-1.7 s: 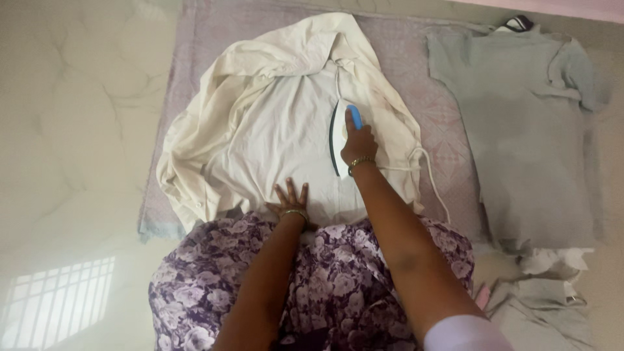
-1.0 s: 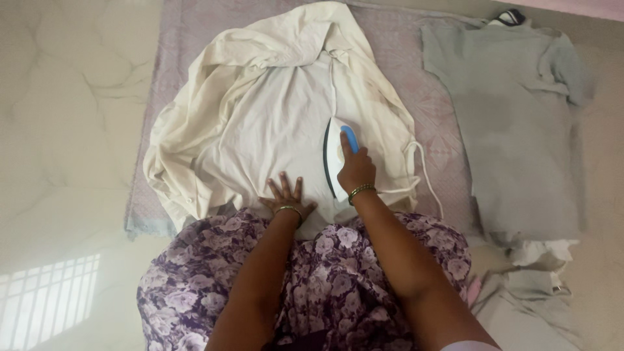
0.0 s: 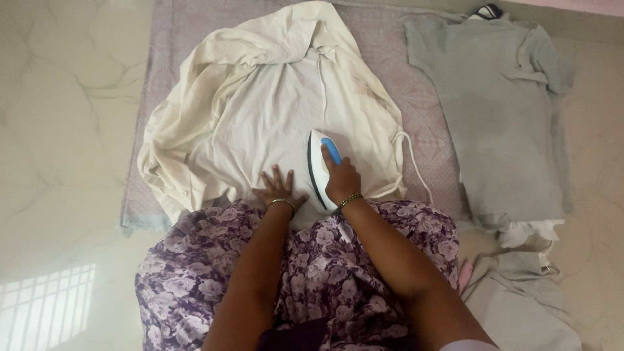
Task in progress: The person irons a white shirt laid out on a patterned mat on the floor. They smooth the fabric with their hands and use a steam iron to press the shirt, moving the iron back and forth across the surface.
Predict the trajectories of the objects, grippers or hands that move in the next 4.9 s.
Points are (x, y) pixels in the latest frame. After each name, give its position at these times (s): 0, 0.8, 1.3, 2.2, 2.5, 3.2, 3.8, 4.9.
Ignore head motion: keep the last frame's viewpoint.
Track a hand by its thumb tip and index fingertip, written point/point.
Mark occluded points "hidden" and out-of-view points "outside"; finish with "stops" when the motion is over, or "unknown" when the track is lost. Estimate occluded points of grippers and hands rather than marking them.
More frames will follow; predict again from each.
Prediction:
white iron with blue handle: (325, 168) (313, 112) (315, 164) (298, 115) (305, 137) (311, 136) (299, 131) (283, 111)
left hand: (309, 197)/(291, 169) (302, 190)/(277, 168) stops
right hand: (336, 176)/(325, 145) (318, 119)/(313, 82) (330, 174)/(314, 144) (305, 123)/(296, 88) (314, 146)/(304, 113) (318, 144)/(311, 112) (311, 139)/(297, 106) (295, 118)/(282, 86)

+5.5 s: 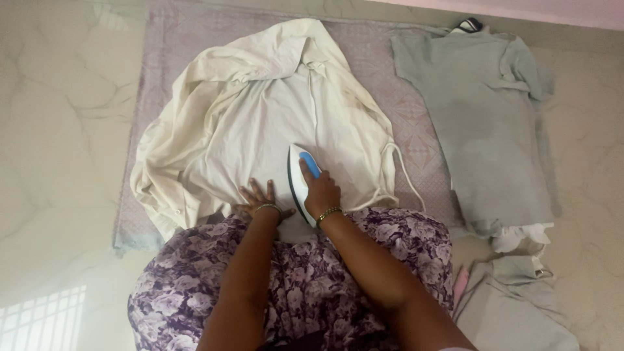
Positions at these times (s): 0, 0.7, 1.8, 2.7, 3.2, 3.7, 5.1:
white iron with blue handle: (305, 181) (310, 125) (335, 151) (329, 170) (309, 163) (296, 130) (277, 124)
right hand: (314, 190)/(303, 159) (315, 134)/(311, 98) (340, 159)/(341, 125) (340, 177)/(329, 145) (321, 170)/(308, 139) (304, 139)/(294, 103) (287, 131)/(273, 98)

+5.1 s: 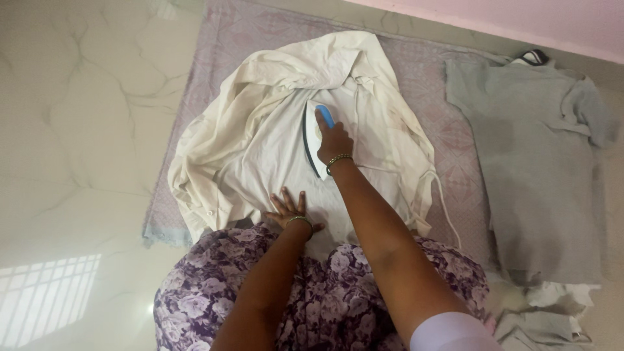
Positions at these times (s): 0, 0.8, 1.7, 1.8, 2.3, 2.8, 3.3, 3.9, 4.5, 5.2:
white iron with blue handle: (318, 137) (328, 197) (320, 155) (320, 167) (327, 189) (319, 143) (323, 179) (326, 177) (322, 155) (333, 194)
right hand: (327, 145)/(319, 111) (344, 203)/(328, 173) (331, 163)/(320, 129) (334, 173)/(321, 142) (341, 197)/(327, 166) (327, 152)/(319, 118) (334, 186)/(321, 155) (337, 185)/(326, 154) (330, 161)/(321, 129) (344, 202)/(333, 171)

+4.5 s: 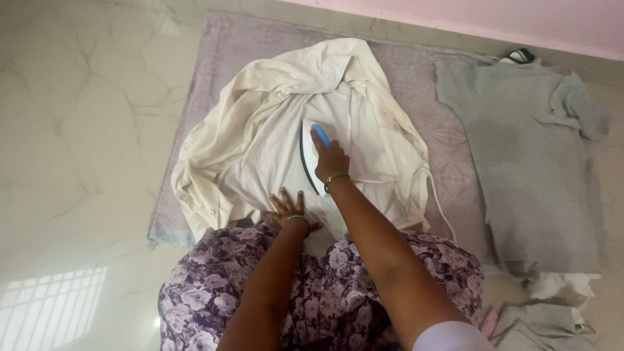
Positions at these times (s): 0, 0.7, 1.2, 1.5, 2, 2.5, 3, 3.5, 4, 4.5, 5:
white iron with blue handle: (315, 155) (327, 192) (321, 148) (320, 148) (330, 196) (326, 164) (324, 153) (334, 199) (332, 161) (329, 156) (327, 189)
right hand: (324, 161)/(313, 130) (338, 200)/(326, 170) (327, 156)/(322, 122) (326, 157)/(319, 124) (343, 204)/(330, 173) (334, 172)/(326, 140) (330, 161)/(324, 128) (346, 208)/(335, 177) (338, 170)/(334, 136) (335, 164)/(330, 130) (340, 197)/(326, 167)

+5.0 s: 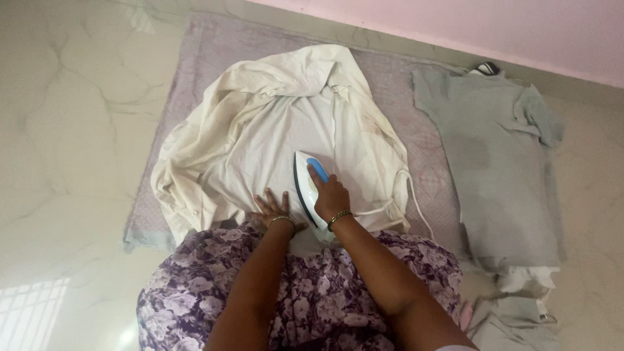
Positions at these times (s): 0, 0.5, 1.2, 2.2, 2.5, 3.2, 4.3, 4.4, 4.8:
white iron with blue handle: (311, 187) (306, 156) (311, 178) (311, 150) (313, 168) (436, 143) (468, 175) (468, 190) (465, 186)
right hand: (324, 195)/(310, 165) (315, 162)/(306, 130) (322, 186)/(310, 156) (316, 158)/(311, 124) (322, 176)/(314, 145) (439, 164)/(452, 154) (459, 188)/(477, 185) (457, 196)/(476, 195) (457, 195)/(473, 195)

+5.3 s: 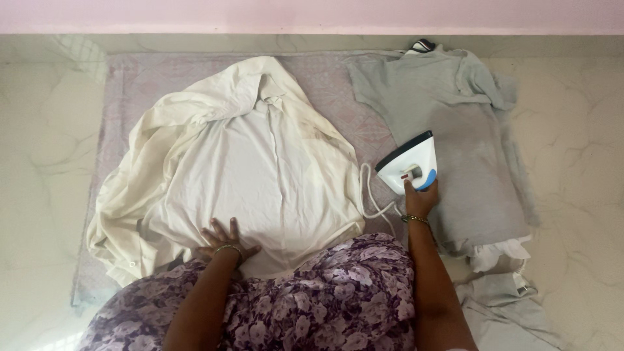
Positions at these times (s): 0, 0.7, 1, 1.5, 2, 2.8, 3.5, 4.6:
white shirt: (234, 174) (234, 174) (234, 174) (234, 174) (236, 173) (242, 173) (284, 179) (264, 184)
left hand: (262, 247)/(231, 217) (263, 247)/(231, 218) (262, 247)/(231, 217) (262, 246)/(231, 216) (255, 231)/(228, 211) (240, 219)/(243, 212) (306, 216)/(300, 207) (231, 170)/(227, 162)
right hand: (406, 181)/(422, 174) (411, 182)/(428, 176) (412, 183)/(434, 181) (376, 181)/(386, 175) (318, 176)/(326, 165) (373, 149)/(374, 144) (311, 184)/(316, 167) (321, 178)/(329, 161)

